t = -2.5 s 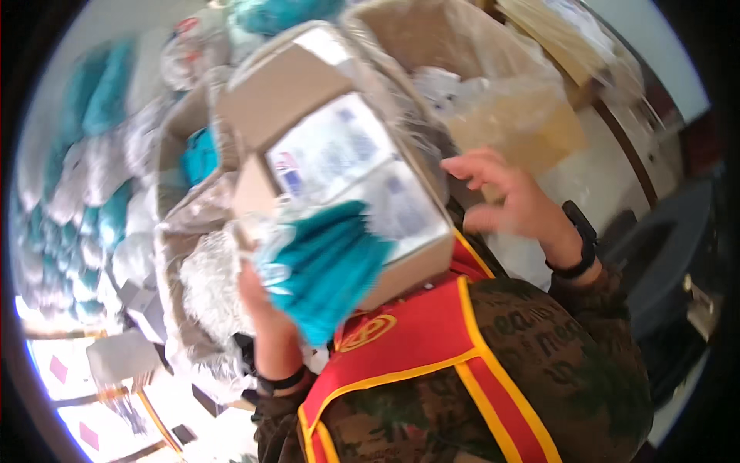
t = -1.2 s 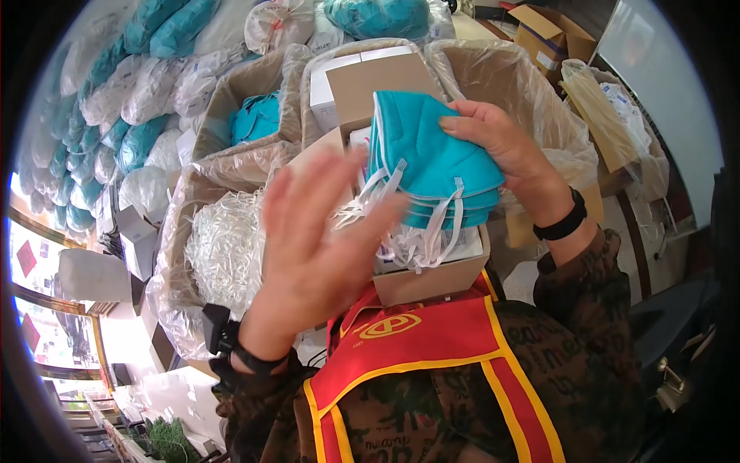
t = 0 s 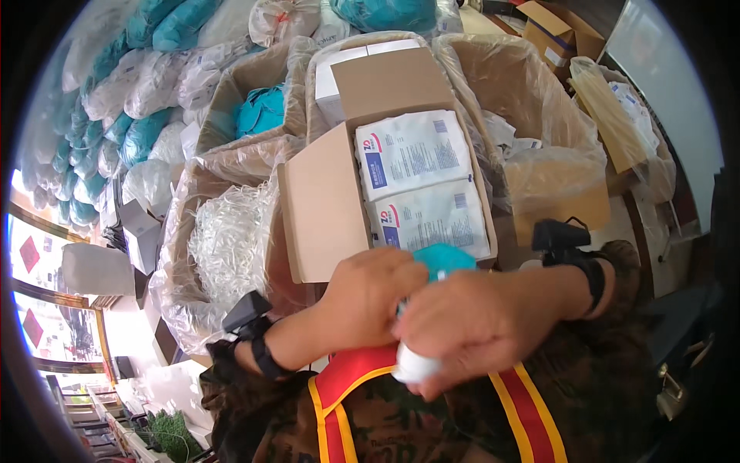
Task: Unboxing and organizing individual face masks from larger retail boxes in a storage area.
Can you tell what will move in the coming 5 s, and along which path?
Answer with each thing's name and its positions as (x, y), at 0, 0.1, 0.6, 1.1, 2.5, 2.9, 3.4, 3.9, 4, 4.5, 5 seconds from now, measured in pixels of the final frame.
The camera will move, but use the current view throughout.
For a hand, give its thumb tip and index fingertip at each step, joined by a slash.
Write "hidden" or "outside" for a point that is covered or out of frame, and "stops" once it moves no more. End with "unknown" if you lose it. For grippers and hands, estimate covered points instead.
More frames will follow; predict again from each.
stack of teal masks: (437, 266) (413, 291) (384, 334) (377, 238) (382, 195) (400, 255) (410, 323) (365, 257) (363, 236) (389, 241) (408, 286)
bundle of white elastic straps: (414, 363) (454, 381) (535, 396) (453, 204) (402, 235) (435, 263) (467, 389) (527, 215) (489, 193) (431, 220) (450, 334)
left hand: (409, 309)/(409, 288) (391, 332)/(392, 319) (349, 372)/(344, 367) (357, 272)/(355, 242) (385, 225)/(358, 203) (396, 276)/(379, 239) (376, 364)/(391, 340) (344, 280)/(338, 259) (349, 259)/(335, 235) (365, 266)/(378, 228) (393, 318)/(419, 282)
right hand: (428, 396)/(441, 368) (466, 409)/(474, 385) (541, 428)/(559, 398) (462, 224)/(445, 230) (392, 247)/(382, 235) (446, 283)/(443, 281) (479, 409)/(480, 391) (521, 227)/(517, 226) (487, 212)/(476, 206) (431, 242)/(421, 221) (457, 338)/(431, 338)

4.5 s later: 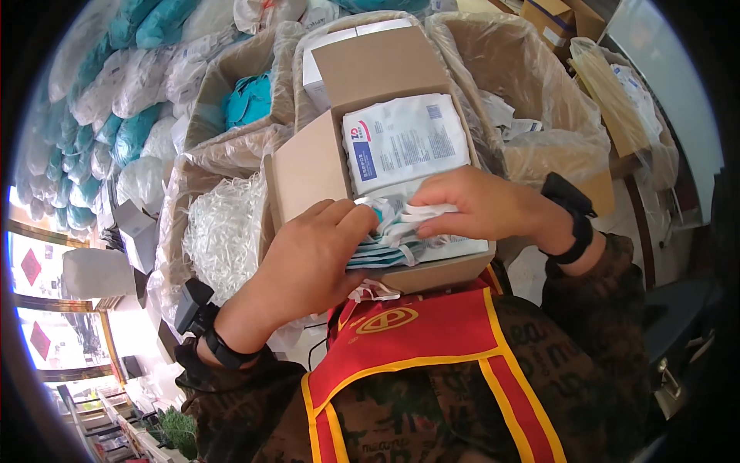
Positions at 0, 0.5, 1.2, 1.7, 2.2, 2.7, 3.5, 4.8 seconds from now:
stack of teal masks: (379, 241) (401, 289) (322, 188) (383, 286) (381, 336) (291, 212) (400, 190) (365, 339)
bundle of white elastic straps: (425, 215) (443, 349) (428, 166) (427, 303) (530, 396) (488, 199) (455, 181) (529, 400)
left hand: (355, 267)/(367, 228) (385, 322)/(412, 286) (307, 239)/(356, 196) (389, 303)/(390, 269) (348, 379)/(349, 373) (278, 256)/(256, 243) (350, 231)/(366, 197) (326, 386)/(330, 368)
right hand: (425, 240)/(414, 217) (450, 351)/(422, 355) (422, 182)/(403, 163) (423, 332)/(425, 310) (533, 437)/(534, 411) (475, 210)/(464, 193) (429, 175)/(395, 151) (538, 428)/(512, 431)

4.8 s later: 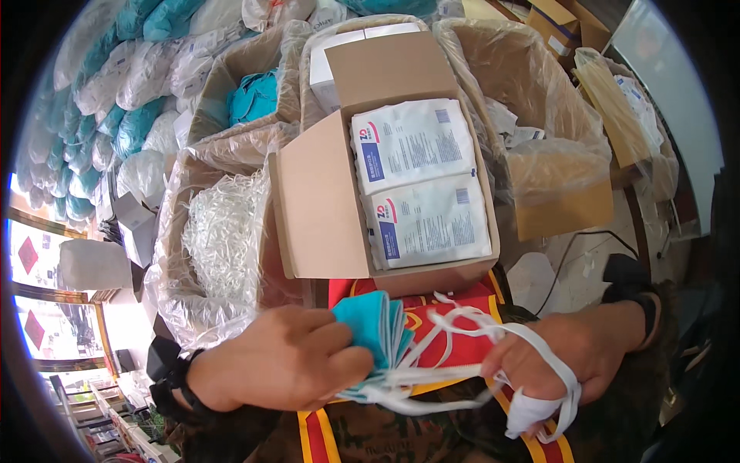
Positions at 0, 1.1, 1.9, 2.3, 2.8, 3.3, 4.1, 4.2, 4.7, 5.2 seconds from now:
stack of teal masks: (370, 338) (378, 231) (361, 365) (354, 239) (393, 242) (409, 343) (229, 263) (292, 266) (218, 67) (246, 99)
bundle of white elastic straps: (532, 399) (455, 276) (532, 413) (468, 258) (525, 247) (475, 364) (552, 250) (518, 247) (455, 219) (393, 215)
left hand: (329, 385)/(335, 366) (369, 264)/(366, 234) (330, 394)/(322, 388) (349, 280)/(331, 256) (398, 273)/(400, 231) (388, 382)/(390, 370) (234, 269)/(228, 253) (288, 278)/(281, 250) (230, 91)/(228, 90) (381, 237)/(378, 185)
right hand: (541, 426)/(515, 429) (453, 319)/(435, 285) (534, 454)/(519, 439) (462, 288)/(430, 247) (465, 325)/(427, 266) (485, 385)/(466, 379) (539, 288)/(528, 274) (508, 284)/(498, 273) (449, 251)/(427, 228) (376, 238)/(354, 223)

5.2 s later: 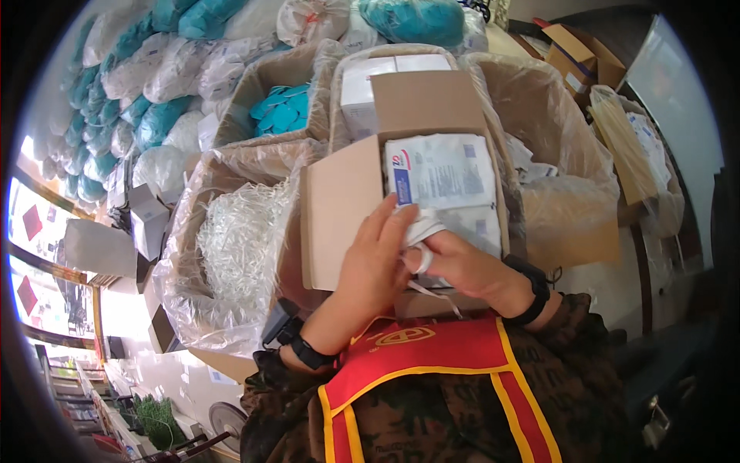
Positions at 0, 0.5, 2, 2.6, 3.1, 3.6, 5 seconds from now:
white printed mask packets (first bunch): (439, 170) (439, 170) (439, 185) (447, 256) (444, 267) (443, 247) (434, 280)
few folded teal masks (first bunch): hidden hidden hidden hidden hidden (405, 288) (425, 267)
left hand: (407, 257)/(411, 208) (167, 210)/(141, 203) (406, 171)/(394, 152) (412, 236)/(402, 236) (402, 228)/(401, 233) (378, 191)/(382, 200) (384, 230)/(380, 206)
right hand: (406, 256)/(385, 241) (460, 227)/(449, 218) (457, 170)/(457, 153) (439, 236)/(444, 221) (435, 248)/(438, 243) (451, 373)/(453, 365) (478, 252)/(477, 243)

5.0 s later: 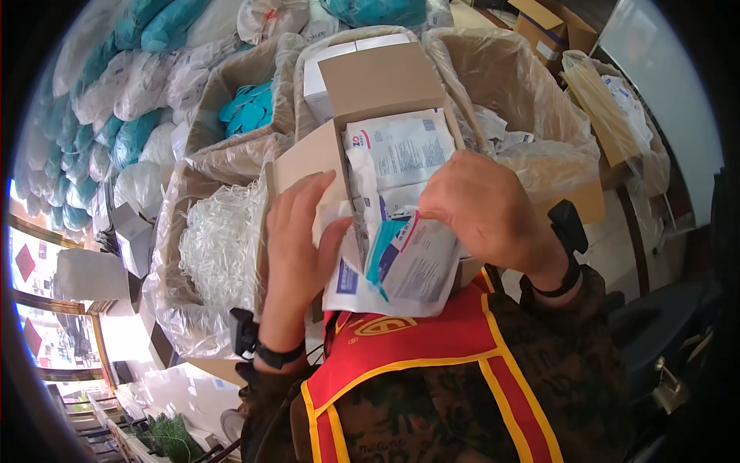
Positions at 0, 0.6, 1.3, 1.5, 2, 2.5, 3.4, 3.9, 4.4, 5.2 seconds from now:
white printed mask packets (first bunch): (395, 257) (397, 278) (396, 285) (396, 285) (547, 139) (495, 125) stops
few folded teal masks (first bunch): (385, 245) (380, 280) (404, 270) (398, 287) (314, 187) (384, 186) (307, 271) (282, 306) (317, 285) (363, 247)
white printed mask packets (second bunch): (399, 145) (399, 145) (399, 145) (399, 145) (399, 145) (399, 145) (399, 145) (399, 150) (395, 152) (396, 176)
left hand: (342, 213)/(334, 190) (376, 283)/(382, 240) (375, 286)/(372, 244) (378, 297)/(382, 269) (287, 206)/(269, 196) (371, 217)/(342, 200) (229, 214)/(254, 247) (245, 235)/(255, 253) (305, 206)/(305, 224) (366, 187)/(351, 186)
right hand: (437, 222)/(433, 213) (415, 271)/(411, 260) (450, 265)/(439, 233) (453, 273)/(455, 255) (588, 157)/(586, 155) (433, 186)/(430, 148) (379, 305)/(355, 282) (404, 161)/(392, 120) (396, 151)/(386, 121) (406, 176)/(415, 165)

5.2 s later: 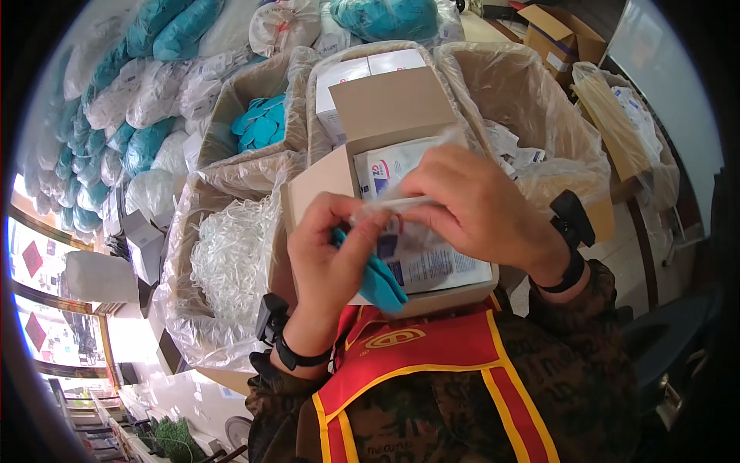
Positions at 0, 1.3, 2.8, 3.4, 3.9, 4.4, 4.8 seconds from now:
few folded teal masks (first bunch): (376, 278) (378, 317) (355, 347) (353, 351) (352, 361) (354, 360) (321, 315)
white printed mask packets (second bunch): (410, 214) (423, 284) (410, 298) (407, 282) (408, 298) (413, 295) (518, 189)
few folded teal masks (second bunch): hidden hidden hidden (404, 276) (401, 296) (402, 304) (323, 205)
left hand: (380, 219)/(365, 218) (389, 257)/(385, 251) (392, 309)/(400, 262) (380, 326)/(375, 261) (380, 324)/(369, 266) (387, 323)/(398, 292) (302, 249)/(289, 235)
right hand: (420, 211)/(429, 201) (408, 249)/(415, 241) (408, 297)/(410, 292) (475, 268)/(469, 253) (480, 288)/(472, 284) (480, 292)/(470, 285) (577, 202)/(573, 199)

